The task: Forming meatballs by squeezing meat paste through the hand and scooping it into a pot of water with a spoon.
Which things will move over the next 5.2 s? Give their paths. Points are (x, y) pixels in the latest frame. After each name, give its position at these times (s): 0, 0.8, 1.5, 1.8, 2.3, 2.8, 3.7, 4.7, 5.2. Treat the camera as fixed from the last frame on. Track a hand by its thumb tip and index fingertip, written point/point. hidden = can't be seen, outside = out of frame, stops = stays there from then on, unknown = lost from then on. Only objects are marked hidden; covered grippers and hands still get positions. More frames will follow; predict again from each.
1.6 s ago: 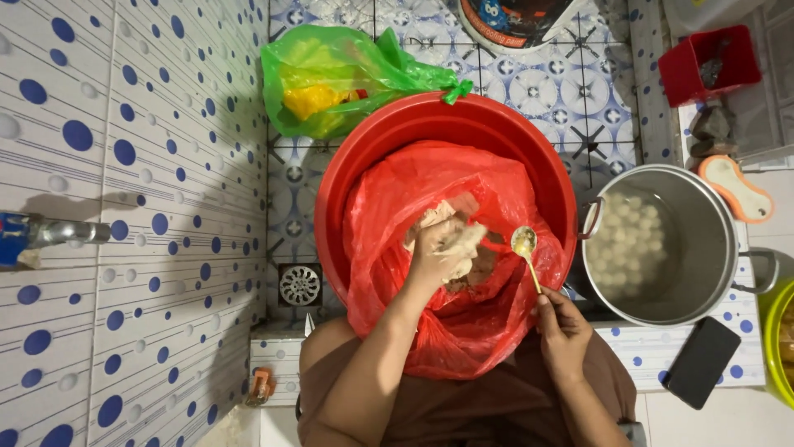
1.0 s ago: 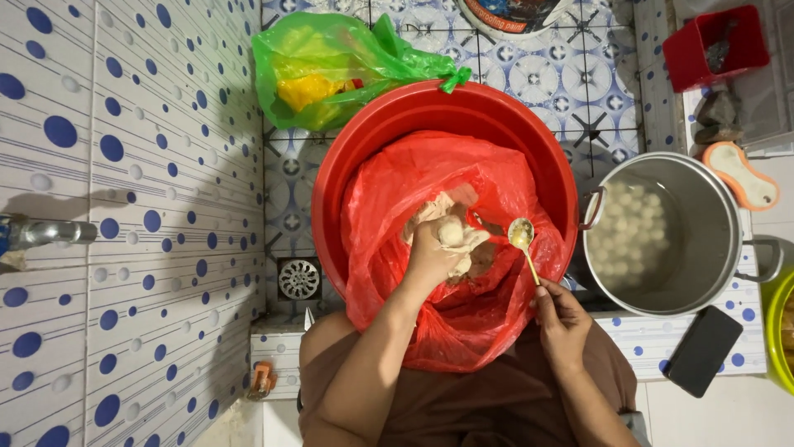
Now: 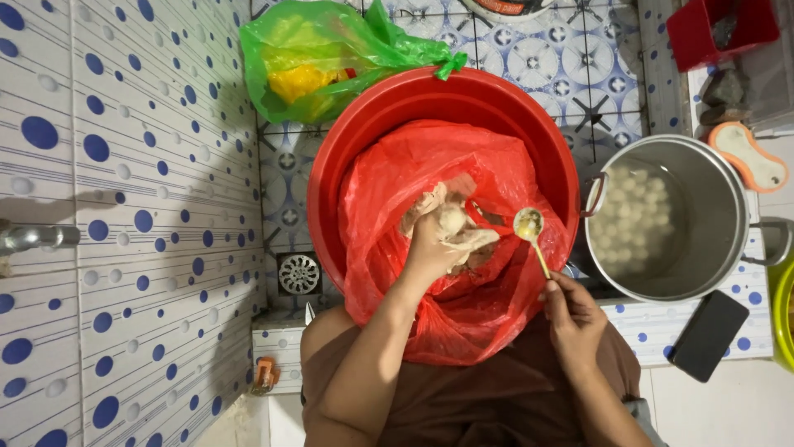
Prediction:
gold metal spoon: (536, 245) (528, 237) (507, 238) (497, 237) (490, 251) (636, 226) (608, 231) (622, 248) (789, 207)
pale round meatball: (452, 220) (456, 230) (466, 235) (459, 234) (467, 236) (625, 204) hidden hidden hidden
left hand: (485, 236)/(461, 239) (486, 247)/(482, 234) (494, 244)/(479, 228) (488, 241)/(471, 235) (475, 245)/(467, 232) (472, 230)/(472, 231) (481, 232)/(467, 241) (478, 236)/(468, 244) (474, 233)/(463, 246)
right hand: (552, 285)/(550, 274) (566, 285)/(562, 270) (557, 280)/(543, 271) (546, 276)/(535, 269) (529, 286)/(519, 278) (661, 269)/(655, 260) (630, 253)/(624, 246) (643, 271)/(637, 266) (775, 268)/(786, 249)

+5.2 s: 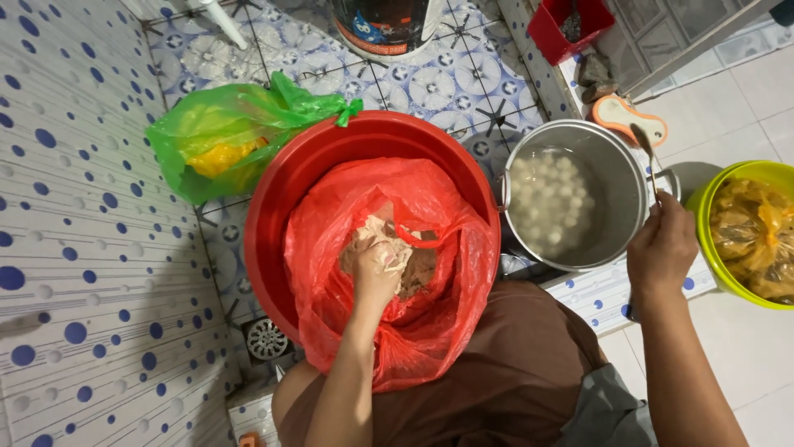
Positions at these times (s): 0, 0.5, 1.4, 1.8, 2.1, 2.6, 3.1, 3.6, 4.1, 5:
gold metal spoon: (649, 158) (577, 210) (440, 282) (440, 285) (451, 285) (470, 274) (466, 272) (467, 269) stops
handful of pale meat paste: (391, 255) (392, 255) (385, 275) (409, 262) (380, 254) (378, 259) (389, 264) (389, 263) (395, 264) (397, 264)
left hand: (403, 253)/(393, 268) (404, 256)/(397, 264) (392, 241)/(382, 242) (436, 263)/(426, 254) (402, 246)/(392, 241) (378, 241)/(379, 244) (407, 265)/(395, 249) (411, 262)/(400, 247) (414, 261)/(405, 252) (418, 263)/(409, 254)
right hand: (657, 212)/(659, 193) (606, 249)/(598, 232) (473, 299)/(462, 289) (462, 296)/(455, 290) (487, 301)/(478, 294) (494, 298)/(489, 293) (490, 296)/(485, 291) (491, 293)/(485, 287) (492, 290)/(486, 285) (494, 290)/(490, 281)

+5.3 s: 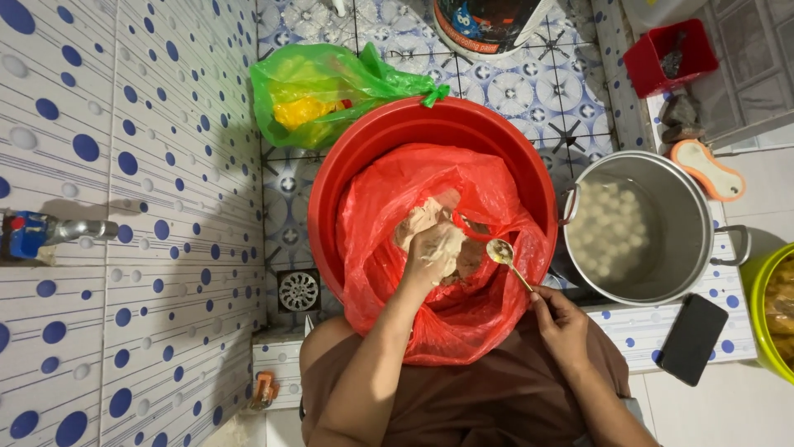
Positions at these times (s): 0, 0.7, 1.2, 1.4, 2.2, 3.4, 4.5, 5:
gold metal spoon: (512, 267) (515, 269) (510, 254) (493, 249) (474, 260) (613, 237) (519, 345) (530, 313)
handful of pale meat paste: (443, 250) (455, 250) (456, 249) (457, 250) hidden (450, 247) (440, 283) (451, 276)
left hand: (459, 229)/(461, 249) (475, 251)/(463, 243) (480, 259)/(470, 234) (481, 260)/(469, 244) (467, 257)/(461, 243) (470, 241)/(454, 243) (449, 279)/(442, 262) (473, 282)/(452, 257)
right hand: (534, 297)/(531, 287) (538, 298)/(534, 289) (543, 292)/(537, 277) (530, 282)/(523, 270) (505, 288)/(497, 283) (626, 270)/(623, 266) (557, 371)/(547, 357) (556, 347)/(549, 337)

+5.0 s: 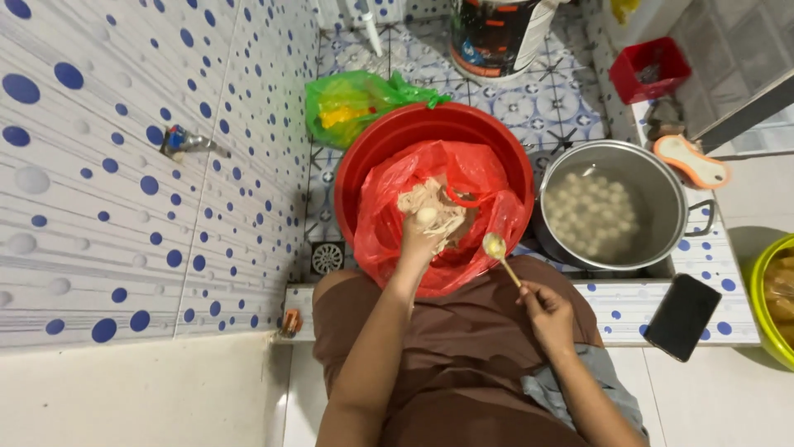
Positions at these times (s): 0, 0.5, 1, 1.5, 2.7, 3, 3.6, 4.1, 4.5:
gold metal spoon: (504, 262) (510, 257) (510, 257) (510, 258) (510, 256) (510, 256) (521, 243) (486, 226) (471, 214)
handful of pale meat paste: (435, 223) (431, 243) (445, 247) (453, 256) (452, 239) (456, 227) (449, 235) (458, 239) (453, 232)
left hand: (453, 229)/(437, 209) (448, 232)/(442, 221) (467, 252)/(456, 240) (473, 262)/(465, 241) (479, 233)/(465, 229) (471, 229)/(467, 206) (462, 224)/(462, 227) (477, 245)/(465, 228) (470, 225)/(459, 224)
right hand: (525, 290)/(521, 284) (529, 286)/(524, 279) (529, 286)/(525, 279) (529, 285)/(525, 278) (530, 286)/(525, 278) (530, 284)/(526, 278) (543, 274)/(538, 267) (517, 257)/(511, 251) (498, 236)/(491, 233)

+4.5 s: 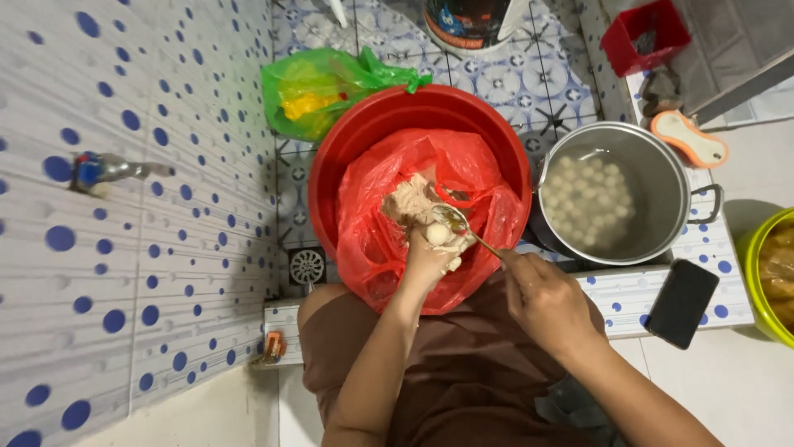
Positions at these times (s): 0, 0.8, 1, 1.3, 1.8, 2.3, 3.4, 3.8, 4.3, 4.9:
gold metal spoon: (474, 237) (484, 240) (546, 220) (596, 214) (594, 191) (466, 253) (442, 255) (442, 256) (447, 248) (502, 226)
handful of pale meat paste: (448, 246) (440, 233) (428, 230) (427, 229) (430, 229) (428, 236) (417, 226) (415, 225) (426, 228) (428, 236)
pale round meatball: (438, 233) (466, 225) (535, 204) (583, 202) hidden hidden hidden hidden hidden hidden
left hand: (466, 237)/(454, 236) (446, 228)/(443, 229) (442, 219)/(438, 222) (439, 225)/(435, 229) (444, 223)/(436, 224) (436, 214)/(435, 210) (407, 201)/(428, 198) (402, 205)/(422, 202) (410, 208)/(427, 212) (435, 227)/(428, 233)
right hand: (508, 263)/(498, 260) (517, 266)/(508, 262) (573, 250)/(567, 247) (614, 236)/(612, 231) (610, 222)/(606, 217) (490, 278)/(482, 269) (474, 290)/(464, 269) (484, 294)/(468, 268) (484, 277)/(472, 266) (523, 258)/(517, 250)

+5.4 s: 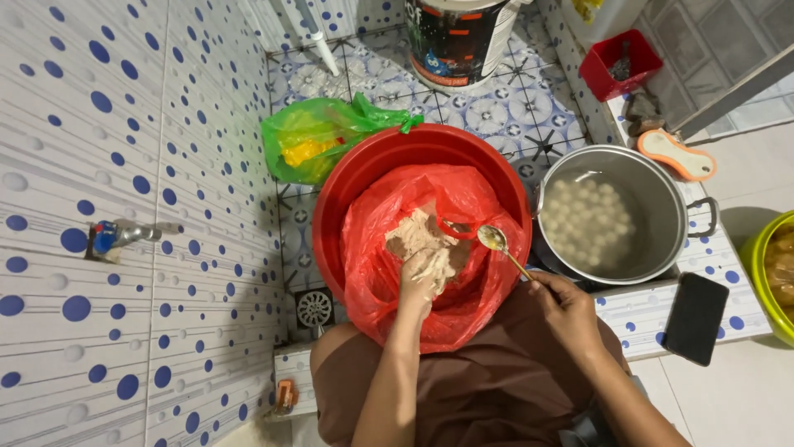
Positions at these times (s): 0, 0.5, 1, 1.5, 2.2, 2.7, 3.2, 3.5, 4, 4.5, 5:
gold metal spoon: (507, 253) (505, 252) (506, 251) (506, 252) (506, 251) (505, 251) (474, 261) (462, 265) (457, 274) (501, 262) (591, 226)
handful of pale meat paste: (431, 266) (433, 270) (433, 267) (433, 270) (439, 269) (433, 272) (446, 272) (443, 275) (441, 273) (439, 271) (435, 271)
pale round meatball: hidden (427, 265) (427, 266) (427, 266) (435, 266) (437, 267) (440, 269) (433, 268) (439, 268) (484, 246) (577, 224)
left hand: (440, 254)/(441, 255) (449, 268)/(442, 269) (447, 269)/(440, 253) (450, 270)/(443, 267) (459, 271)/(445, 256) (448, 265)/(447, 263) (466, 276)/(455, 265) (460, 271)/(452, 263) (451, 273)/(448, 272) (446, 265)/(445, 270) (444, 270)/(440, 274)
right hand: (533, 283)/(527, 275) (531, 282)/(527, 273) (531, 283)/(527, 274) (532, 281)/(528, 275) (533, 282)/(528, 274) (534, 282)/(528, 273) (519, 297)/(501, 275) (507, 294)/(487, 275) (488, 299)/(478, 294) (538, 288)/(527, 285) (611, 249)/(604, 242)

